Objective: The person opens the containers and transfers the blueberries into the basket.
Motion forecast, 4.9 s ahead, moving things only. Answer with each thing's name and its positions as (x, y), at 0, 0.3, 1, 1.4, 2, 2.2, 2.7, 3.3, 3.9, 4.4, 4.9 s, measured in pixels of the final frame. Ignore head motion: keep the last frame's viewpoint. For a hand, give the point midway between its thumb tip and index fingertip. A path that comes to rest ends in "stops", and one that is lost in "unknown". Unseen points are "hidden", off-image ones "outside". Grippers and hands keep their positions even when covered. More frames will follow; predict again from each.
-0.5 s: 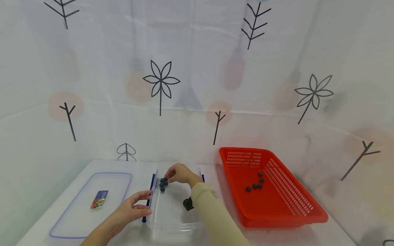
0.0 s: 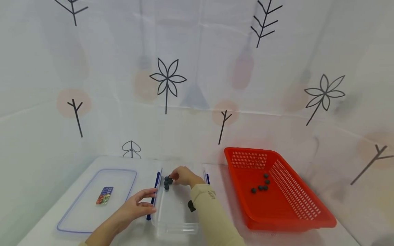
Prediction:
blueberry: (170, 182) (170, 183) (170, 186) (168, 174) (185, 156) (196, 152) (223, 150) (248, 161) (258, 175) (266, 181) (266, 181)
right hand: (177, 183) (177, 185) (177, 187) (175, 175) (191, 157) (202, 152) (229, 150) (253, 160) (263, 176) (268, 177) (254, 168)

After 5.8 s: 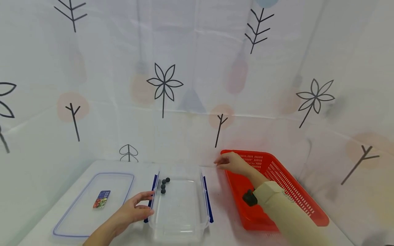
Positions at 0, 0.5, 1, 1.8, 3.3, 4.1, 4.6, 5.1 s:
blueberry: (163, 191) (163, 191) (163, 191) (163, 191) (160, 204) (163, 193) (178, 179) (210, 171)
right hand: (221, 166) (206, 167) (192, 169) (175, 175) (167, 202) (169, 195) (182, 181) (215, 172)

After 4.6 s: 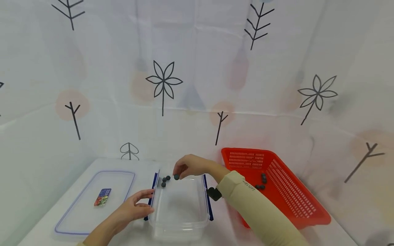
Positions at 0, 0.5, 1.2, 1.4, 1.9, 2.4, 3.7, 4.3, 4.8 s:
blueberry: (177, 177) (209, 169) (249, 169) (254, 173) (256, 178) (254, 189) stops
right hand: (182, 179) (214, 170) (255, 171) (260, 174) (263, 180) (263, 175) (222, 180) (202, 182) (190, 181)

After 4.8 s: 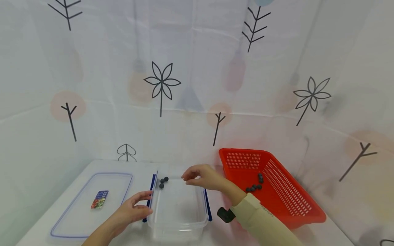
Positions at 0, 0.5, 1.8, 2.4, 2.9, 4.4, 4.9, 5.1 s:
blueberry: (166, 179) (166, 179) (166, 179) (166, 178) (168, 189) (175, 180) (212, 177) (229, 177)
right hand: (189, 182) (178, 178) (175, 178) (175, 181) (174, 186) (179, 184) (215, 181) (233, 181)

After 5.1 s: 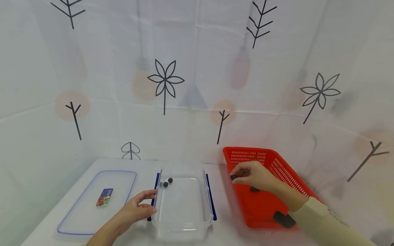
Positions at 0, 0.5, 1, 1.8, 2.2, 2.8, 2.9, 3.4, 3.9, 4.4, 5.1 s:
blueberry: (233, 177) (255, 169) (255, 175) (238, 170) stops
right hand: (238, 180) (260, 172) (262, 176) (255, 171) (241, 172) (221, 173) (217, 174) (201, 177) (188, 175) (178, 172) (179, 178)

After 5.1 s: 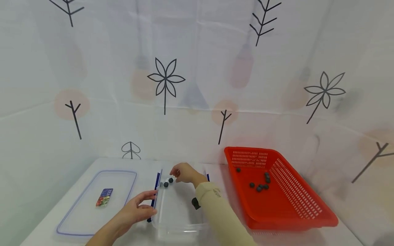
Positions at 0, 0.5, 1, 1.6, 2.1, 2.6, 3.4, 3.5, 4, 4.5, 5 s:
blueberry: (171, 180) (171, 181) (172, 188) (174, 172) (193, 164) (233, 165) (260, 179) (260, 180) (259, 209) hidden hidden
right hand: (179, 178) (179, 183) (178, 189) (179, 174) (199, 165) (238, 167) (266, 181) (267, 183) (263, 181) (246, 173) (225, 171)

